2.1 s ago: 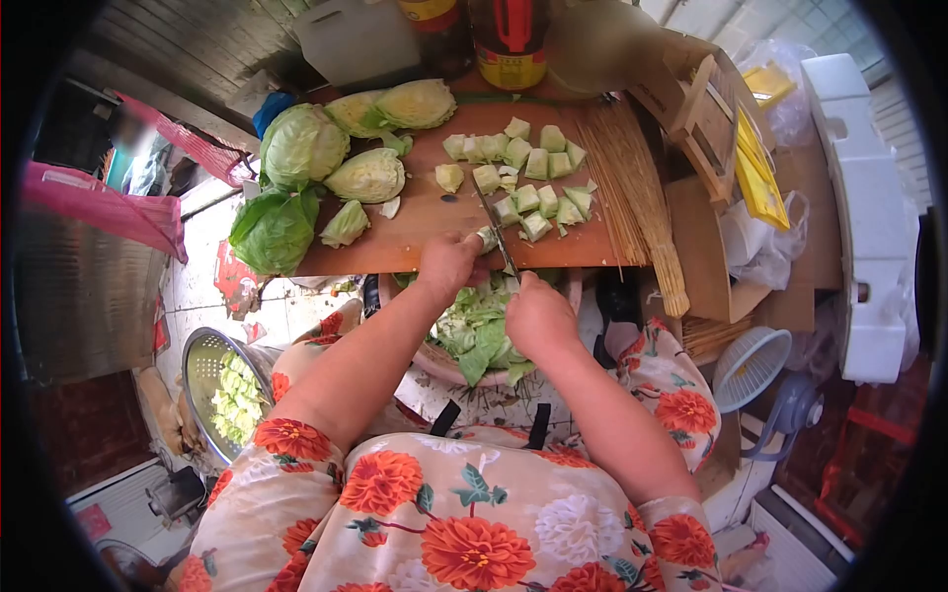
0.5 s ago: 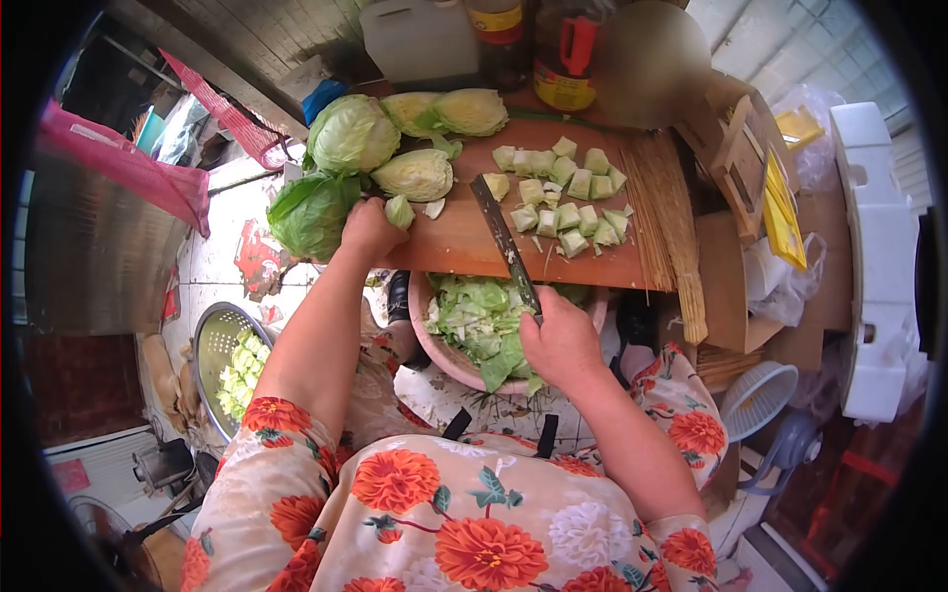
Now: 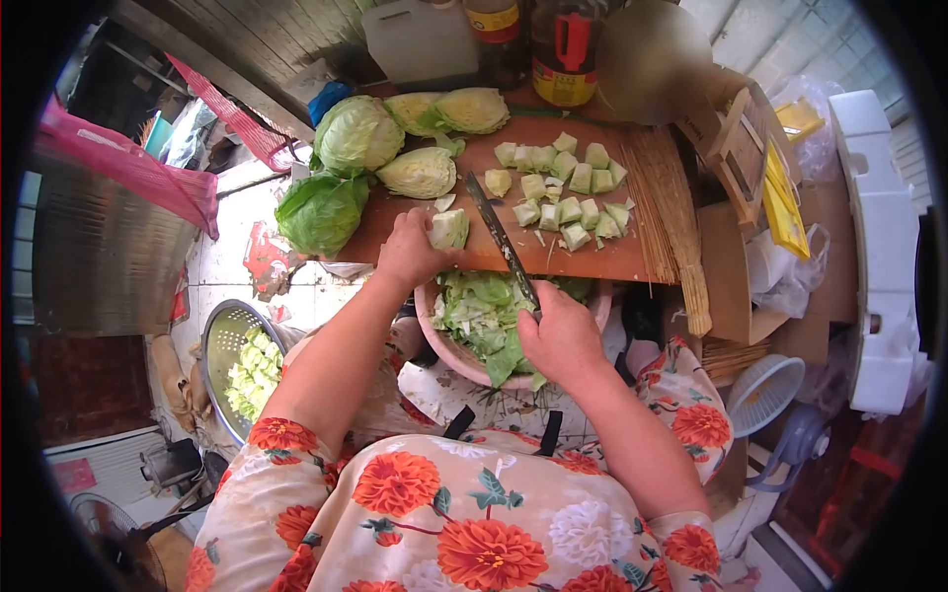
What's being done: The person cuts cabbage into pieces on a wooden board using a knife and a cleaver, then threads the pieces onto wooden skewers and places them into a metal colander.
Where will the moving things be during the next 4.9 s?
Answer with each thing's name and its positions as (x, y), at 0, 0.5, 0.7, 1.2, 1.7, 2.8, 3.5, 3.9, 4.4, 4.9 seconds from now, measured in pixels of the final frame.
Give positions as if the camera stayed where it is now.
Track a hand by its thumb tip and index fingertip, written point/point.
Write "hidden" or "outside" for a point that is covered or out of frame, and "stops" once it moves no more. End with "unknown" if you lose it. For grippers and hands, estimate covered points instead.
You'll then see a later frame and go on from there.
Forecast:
cleaver with wooden handle: (498, 234) (493, 235) (498, 241) (497, 257) (485, 259) (474, 236) (495, 232) (508, 299) (502, 243) (502, 236)
pale cabbage wedge: (449, 229) (451, 237) (460, 240) (462, 237) (472, 248) (471, 247) (445, 237) (445, 236) (485, 229) (486, 228)
left hand: (457, 254)/(424, 224) (443, 237)/(435, 237) (450, 235)/(451, 224) (455, 238)/(436, 224) (473, 249)/(460, 246) (466, 249)/(452, 235) (432, 226)/(426, 227) (434, 229)/(428, 229) (488, 222)/(478, 226) (492, 224)/(478, 228)
right hand: (527, 312)/(535, 290) (523, 314)/(531, 294) (525, 316)/(534, 299) (525, 327)/(537, 318) (524, 332)/(531, 321) (514, 301)/(515, 290) (544, 294)/(545, 285) (571, 343)/(574, 336) (537, 313)/(548, 302) (542, 311)/(545, 303)

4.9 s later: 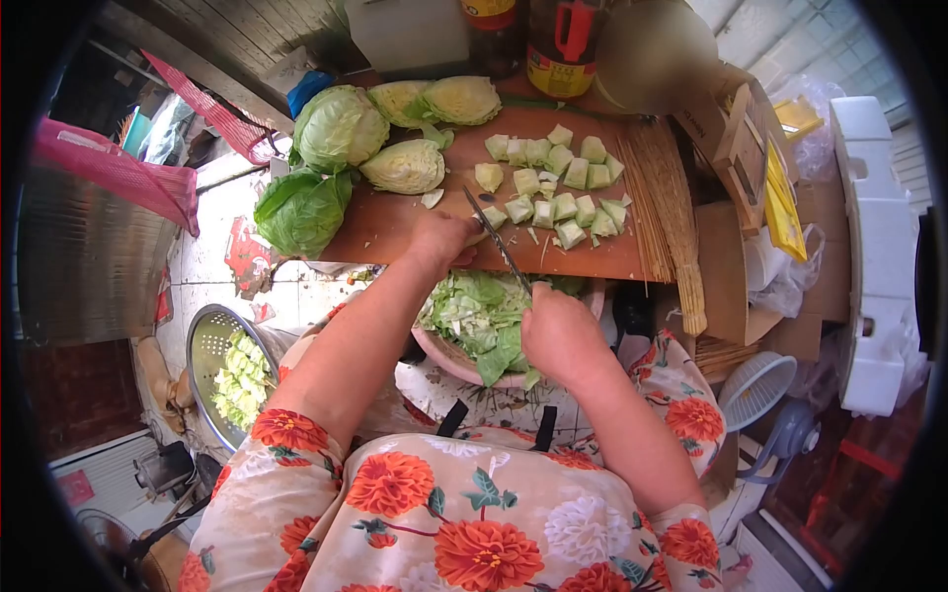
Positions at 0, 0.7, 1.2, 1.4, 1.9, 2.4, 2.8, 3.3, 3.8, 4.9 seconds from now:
cleaver with wooden handle: (496, 237) (489, 226) (481, 229) (484, 237) (486, 244) (473, 233) (464, 230) (463, 233) (467, 234) (447, 257)
pale cabbage wedge: (477, 225) (471, 230) (462, 235) (462, 236) (458, 237) (458, 236) (452, 241) (446, 252) (442, 241) (429, 263)
left hand: (483, 222)/(468, 225) (472, 225)/(462, 226) (467, 231)/(453, 232) (467, 231)/(453, 232) (463, 232)/(450, 231) (465, 234)/(453, 233) (464, 242)/(450, 237) (454, 256)/(446, 241) (446, 240)/(437, 237) (430, 255)/(429, 264)
right hand: (539, 316)/(541, 307) (524, 296)/(526, 287) (515, 304)/(525, 298) (517, 313)/(527, 307) (524, 313)/(528, 306) (514, 300)/(514, 292) (496, 291)/(504, 286) (504, 301)/(509, 290) (500, 304)/(512, 296) (477, 321)/(484, 315)

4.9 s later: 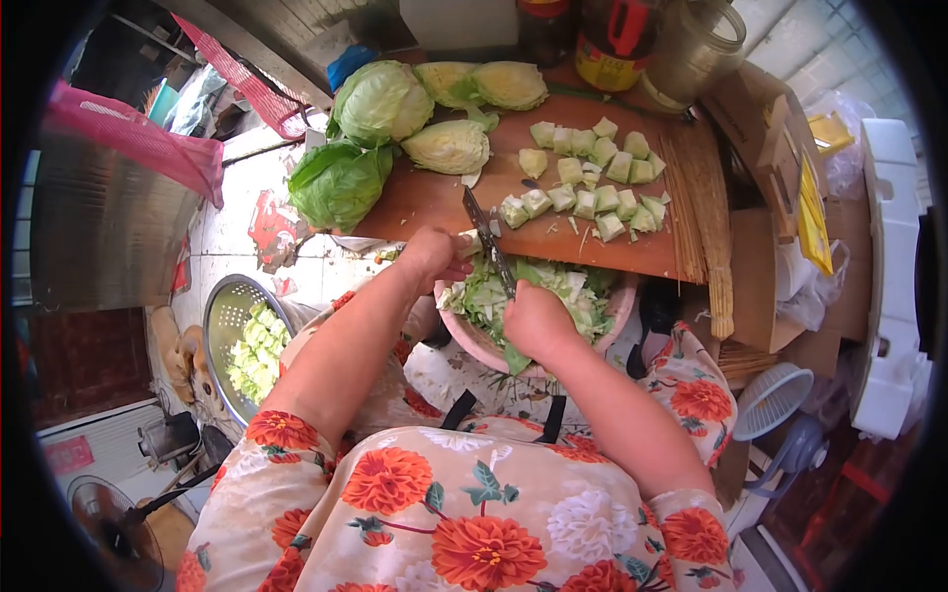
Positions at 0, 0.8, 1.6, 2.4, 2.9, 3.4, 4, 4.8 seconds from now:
cleaver with wooden handle: (487, 240) (514, 295) (531, 302) (595, 264) (557, 277) (548, 288) (570, 347) (586, 367)
pale cabbage wedge: (467, 244) (464, 186) (550, 187) (557, 200) (598, 230) (603, 260) (606, 323) (542, 348)
left hand: (469, 236)/(466, 246) (439, 187)/(457, 185) (535, 184)/(551, 183) (538, 184)/(550, 181) (551, 201)/(573, 213) (548, 218)/(564, 238) (582, 275)/(598, 300) (521, 339)/(560, 328)
right hand: (513, 306)/(520, 301) (565, 348)/(565, 327) (572, 356)/(576, 319) (595, 372)/(621, 337) (586, 371)/(615, 337) (588, 376)/(617, 342) (591, 410)/(622, 384) (581, 440)/(606, 416)

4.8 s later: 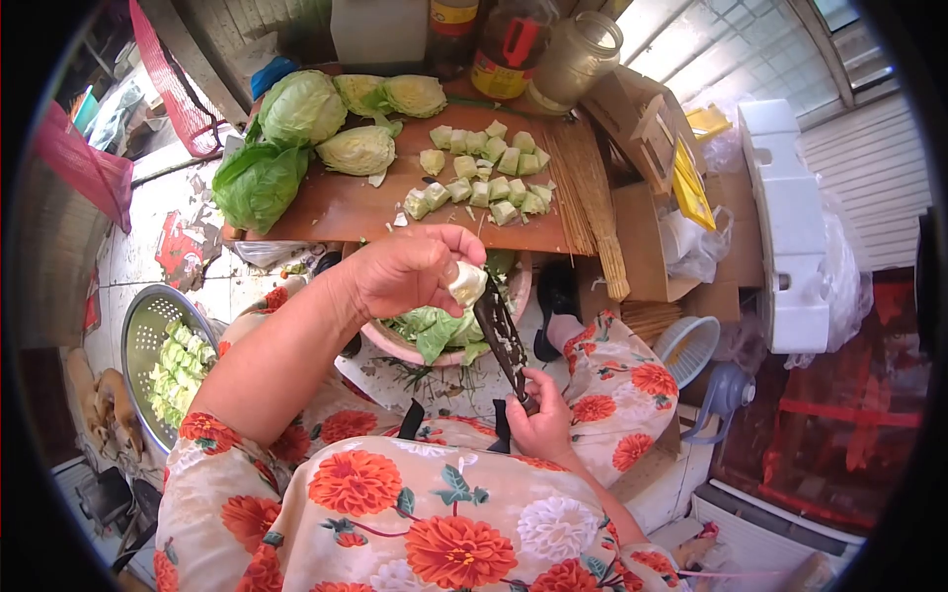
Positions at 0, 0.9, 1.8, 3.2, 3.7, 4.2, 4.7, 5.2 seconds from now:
cleaver with wooden handle: (501, 329) (429, 292) stops
pale cabbage wedge: (467, 283) (453, 155) (471, 170) (463, 164) (438, 143) (443, 146) (459, 162) (456, 168)
left hand: (448, 274)/(479, 266) (437, 148)/(449, 143) (457, 168)/(466, 157) (457, 170)/(455, 154) (440, 147)/(433, 135) (450, 163)/(437, 130) (463, 179)/(453, 145) (459, 185)/(446, 153)
right hand: (512, 399)/(530, 372) (529, 261)/(536, 254) (547, 287)/(556, 275) (508, 265)/(501, 230) (493, 243)/(486, 214) (491, 246)/(483, 216) (492, 239)/(484, 219) (493, 229)/(482, 225)

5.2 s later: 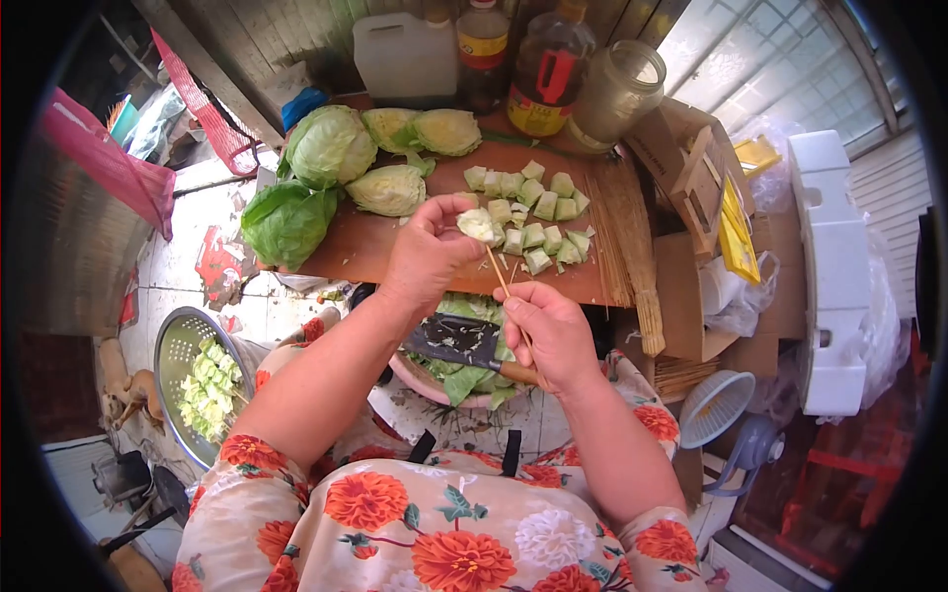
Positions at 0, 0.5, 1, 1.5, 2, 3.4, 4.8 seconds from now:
pale cabbage wedge: (480, 226) (496, 258) (517, 243) (513, 249) (512, 247) (509, 285) (510, 277)
wooden skewer: (508, 295) (488, 241) (507, 219) (502, 224) (499, 225) (484, 246) (499, 246)
cabbage chunk: hidden hidden (448, 251) (451, 252) (449, 256) (433, 163) (489, 218)
left hand: (481, 246)/(470, 209) (500, 278)/(490, 245) (445, 235)/(440, 232) (443, 245)/(442, 240) (456, 248)/(443, 248) (419, 171)/(423, 147) (482, 220)/(478, 201)
right hand: (512, 300)/(503, 293) (511, 293)/(498, 290) (532, 279)/(517, 275) (528, 286)/(516, 281) (525, 289)/(513, 282) (530, 326)/(518, 311) (520, 313)/(511, 303)

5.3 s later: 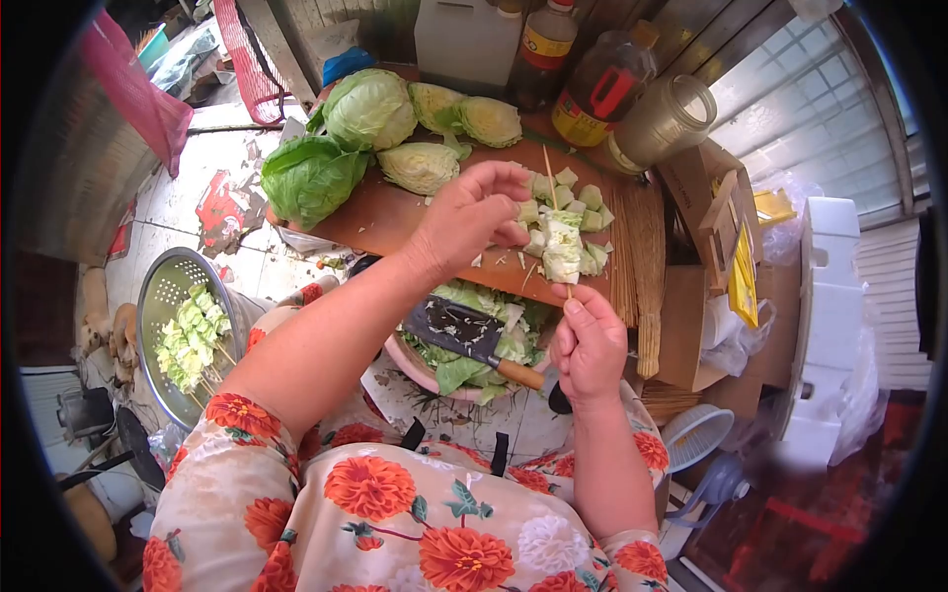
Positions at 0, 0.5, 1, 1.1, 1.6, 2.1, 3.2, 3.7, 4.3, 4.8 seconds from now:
pale cabbage wedge: (563, 262) (566, 260) (572, 268) (568, 270) (537, 281) (539, 283) (553, 274) (586, 273) (594, 280) (559, 288)
wooden skewer: (557, 219) (559, 219) (564, 228) (559, 231) (525, 245) (527, 246) (550, 244) (583, 241) (592, 246) (550, 254)
cabbage chunk: (561, 231) (563, 228) (568, 235) (565, 240) (528, 251) (532, 254) (552, 245) (584, 244) (593, 250) (552, 258)
cabbage chunk: hidden (493, 236) (500, 245) (497, 240) (496, 167) (499, 163) (552, 214) (584, 213) (595, 218) (549, 230)
cabbage chunk: (516, 233) (516, 233) (516, 233) (516, 233) hidden hidden hidden (517, 232) (512, 235) (520, 176)
left hand: (515, 202)/(525, 182) (494, 226)/(482, 226) (497, 254)/(485, 249) (504, 240)/(497, 239) (481, 167)/(480, 164) (488, 165)/(485, 157) (530, 208)/(539, 203) (518, 231)/(506, 227) (519, 245)/(502, 225) (516, 186)/(514, 173)
right hand: (570, 301)/(560, 288) (574, 300)/(560, 289) (581, 308)/(565, 294) (577, 310)/(562, 298) (546, 321)/(533, 313) (549, 323)/(537, 313) (561, 310)/(546, 300) (594, 310)/(580, 298) (600, 317)/(588, 306) (569, 327)/(554, 319)

